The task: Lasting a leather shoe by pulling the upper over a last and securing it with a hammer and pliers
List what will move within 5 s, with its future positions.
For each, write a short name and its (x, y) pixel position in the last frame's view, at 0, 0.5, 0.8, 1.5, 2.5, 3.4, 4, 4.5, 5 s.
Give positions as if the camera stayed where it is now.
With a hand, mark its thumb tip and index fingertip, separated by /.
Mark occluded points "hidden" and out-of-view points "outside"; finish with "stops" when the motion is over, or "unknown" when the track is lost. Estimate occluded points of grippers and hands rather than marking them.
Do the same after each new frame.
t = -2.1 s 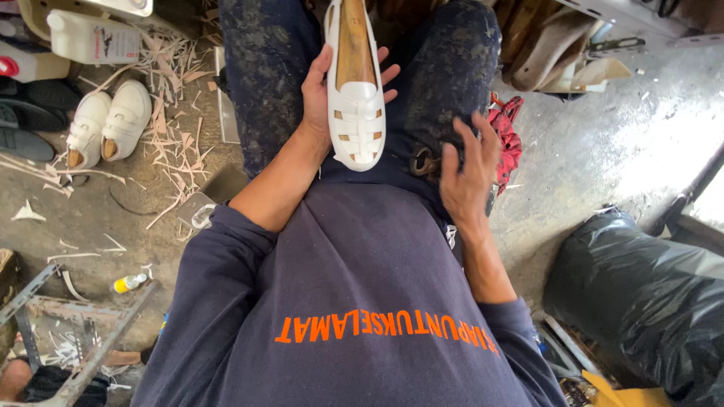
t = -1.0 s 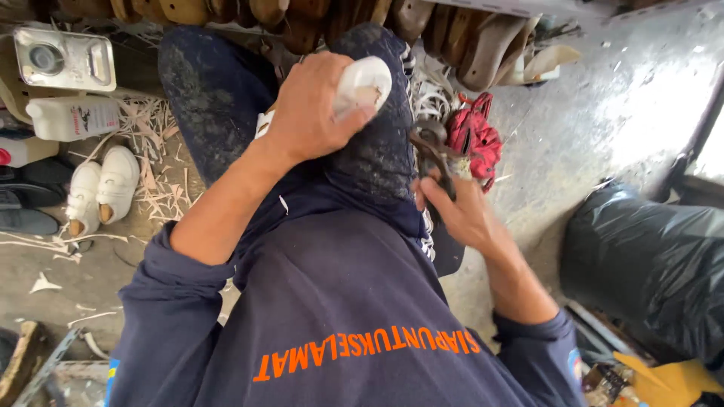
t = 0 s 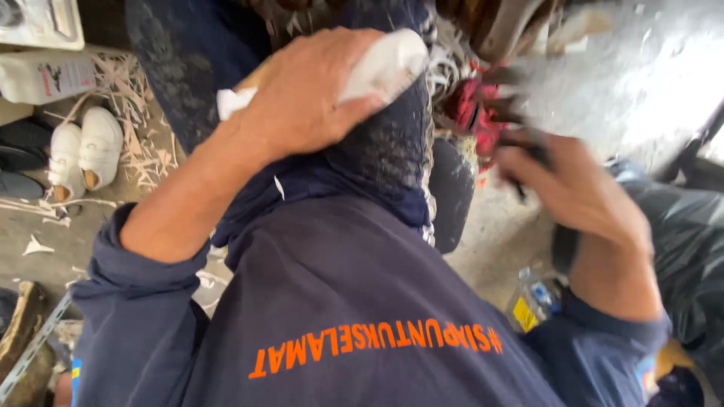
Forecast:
white leather shoe on a wooden last: (328, 79) (316, 80) (317, 85) (300, 89) (322, 112) (310, 103) (314, 87) (315, 69) (312, 73)
dark metal pincer pliers: (509, 130) (433, 104) (439, 110) (422, 158) (431, 148) (421, 130) (416, 115) (408, 102) (407, 109)
left hand: (381, 101)/(383, 39) (367, 99)/(359, 53) (366, 111)/(367, 56) (369, 97)/(345, 35) (385, 124)/(385, 75) (365, 113)/(376, 59) (373, 102)/(385, 43) (375, 81)/(382, 20) (373, 86)/(384, 22)
right hand: (501, 153)/(492, 164) (443, 127)/(423, 143) (469, 137)/(455, 97) (424, 180)/(432, 156) (433, 172)/(434, 143) (441, 173)/(437, 117) (420, 154)/(427, 130) (409, 122)/(415, 105) (404, 123)/(410, 111)

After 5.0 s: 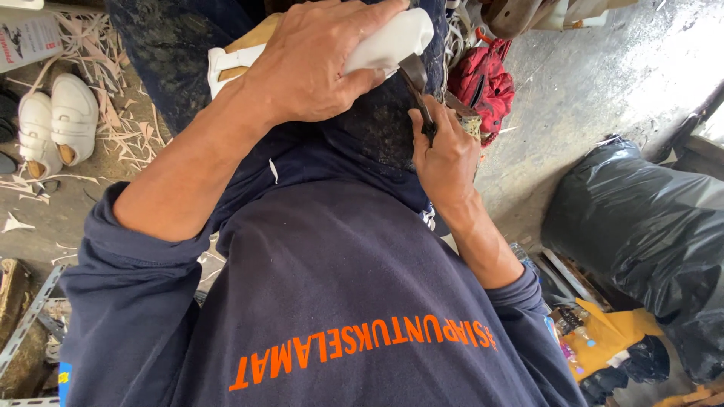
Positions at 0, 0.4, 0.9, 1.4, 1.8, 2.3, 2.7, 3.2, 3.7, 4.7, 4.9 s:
white leather shoe on a wooden last: (320, 57) (323, 83) (315, 80) (321, 76) (321, 73) (328, 92) (327, 94) (328, 95) (333, 95) stops
dark metal pincer pliers: (421, 97) (420, 125) (422, 123) (427, 93) (428, 102) (430, 117) (433, 111) (421, 125) (428, 119) (429, 135) (434, 121)
left hand: (388, 73)/outside (380, 112)/(407, 43) (404, 73)/(385, 59) (405, 67)/(386, 36) (382, 91)/(389, 32) (379, 96)/(387, 47) (379, 97)/(388, 52) (397, 99)/(387, 61) (396, 95)/(391, 56) (403, 89)/(403, 53) (399, 92)/(399, 54)
right hand: (416, 112)/(424, 99) (423, 146)/(428, 140) (421, 146)/(422, 149) (438, 130)/(444, 81) (424, 129)/(440, 89) (438, 150)/(432, 117) (448, 142)/(459, 118) (426, 156)/(437, 142) (435, 153)/(431, 128) (434, 161)/(433, 162) (445, 149)/(434, 131)

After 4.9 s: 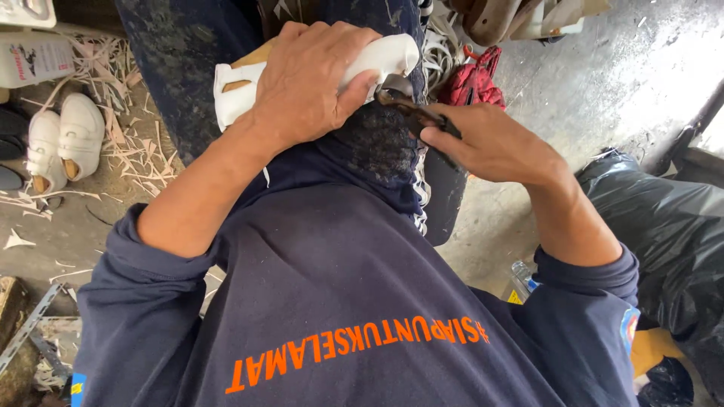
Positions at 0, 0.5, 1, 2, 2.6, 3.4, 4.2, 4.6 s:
white leather shoe on a wooden last: (317, 79) (312, 86) (288, 83) (296, 80) (295, 78) (291, 100) (286, 107) (295, 139)
dark metal pincer pliers: (416, 113) (400, 130) (381, 176) stops
cobbler's hammer with a wooden handle: hidden hidden hidden (434, 69) (439, 73) (404, 128) (466, 103) (524, 100)
left hand: (375, 76)/(374, 40) (385, 88)/(375, 60) (374, 71)/(351, 60) (365, 79)/(357, 27) (364, 79)/(355, 28) (363, 107)/(335, 61) (371, 103)/(338, 72) (343, 160)/(322, 94)
right hand: (425, 133)/(415, 120) (397, 143)/(391, 152) outside (407, 86)/(418, 74) (407, 93)/(417, 114) (376, 134)/(382, 122) (422, 117)/(425, 96) (478, 115)/(459, 140)

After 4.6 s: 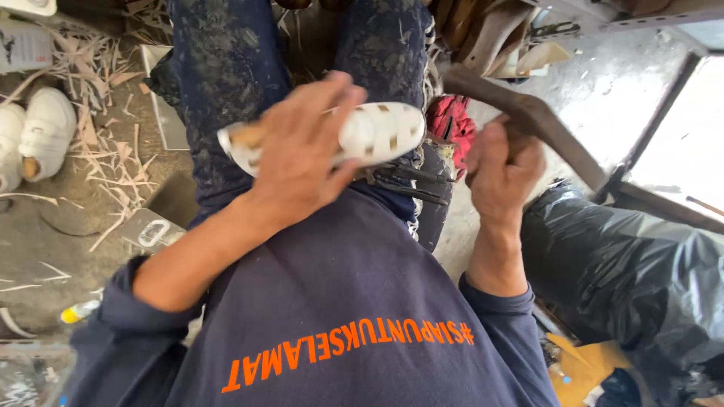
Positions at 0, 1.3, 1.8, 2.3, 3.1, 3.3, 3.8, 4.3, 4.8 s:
white leather shoe on a wooden last: (322, 136) (331, 55) (330, 58) (298, 67) (314, 73) (313, 71) (318, 74) (320, 78) (327, 47)
dark metal pincer pliers: (402, 181) (402, 181) (402, 181) (402, 181) (402, 181) (402, 181) (402, 181) (402, 181) (431, 182)
cobbler's hammer with a wooden handle: (525, 115) (476, 126) (529, 73) (528, 37) outside stops
left hand: (362, 160)/(356, 94) (355, 82)/(333, 50) (360, 127)/(352, 97) (292, 97)/(302, 41) (275, 47)/(335, 53) (275, 47)/(336, 55) (273, 46)/(340, 52) (277, 46)/(343, 50) (301, 70)/(267, 7)
right hand: (495, 122)/(476, 144) (454, 124)/(455, 115) (505, 67)/(511, 61) unknown

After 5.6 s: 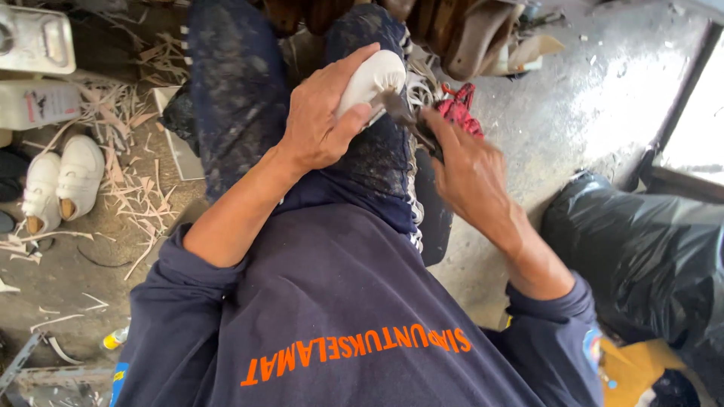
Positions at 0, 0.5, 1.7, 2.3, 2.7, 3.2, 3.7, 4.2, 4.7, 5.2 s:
white leather shoe on a wooden last: (351, 96) (351, 109) (359, 99) (342, 107) (341, 101) (342, 103) (339, 110) (337, 121) (332, 122) (330, 116)
dark metal pincer pliers: (414, 124) (431, 146) (440, 124) (424, 140) (429, 122) (419, 137) (414, 152) (391, 188) stops
left hand: (364, 101)/(373, 50) (393, 112)/(396, 62) (392, 114)/(402, 57) (386, 100)/(395, 66) (376, 91)/(386, 60) (385, 98)/(394, 71) (385, 109)/(392, 78) (393, 127)/(395, 101) (412, 121)/(394, 94) (407, 120)/(393, 93)
right hand: (432, 155)/(428, 114) (452, 185)/(460, 158) (467, 148)/(446, 115) (450, 173)/(450, 139) (458, 138)/(444, 113) (443, 167)/(448, 142) (429, 172)/(430, 153) (394, 201)/(392, 201) (483, 8)/(483, 9) (474, 140)/(479, 117)

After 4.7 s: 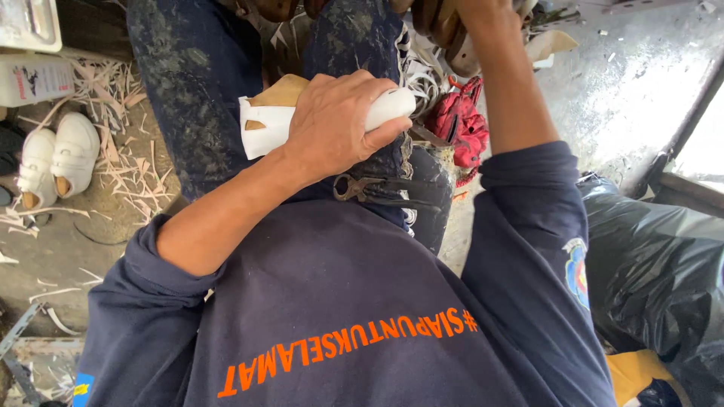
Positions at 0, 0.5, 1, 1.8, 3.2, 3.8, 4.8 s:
white leather shoe on a wooden last: (324, 115) (322, 108) (317, 109) (318, 107) (305, 107) stops
cobbler's hammer with a wooden handle: hidden (522, 144) (507, 110) (492, 84) (498, 101) (443, 135) (422, 113)
left hand: (409, 120)/(392, 88) (404, 118)/(390, 87) (401, 117)/(386, 92) (398, 113)/(386, 88) (384, 141)/(364, 54) (379, 138)/(367, 53) (378, 138)/(356, 64)
right hand: outside (471, 147)/(479, 121) (455, 118)/(459, 86) (461, 101)/(465, 148) (459, 110)/(461, 107) (420, 135)/(431, 124) (407, 120)/(417, 112)

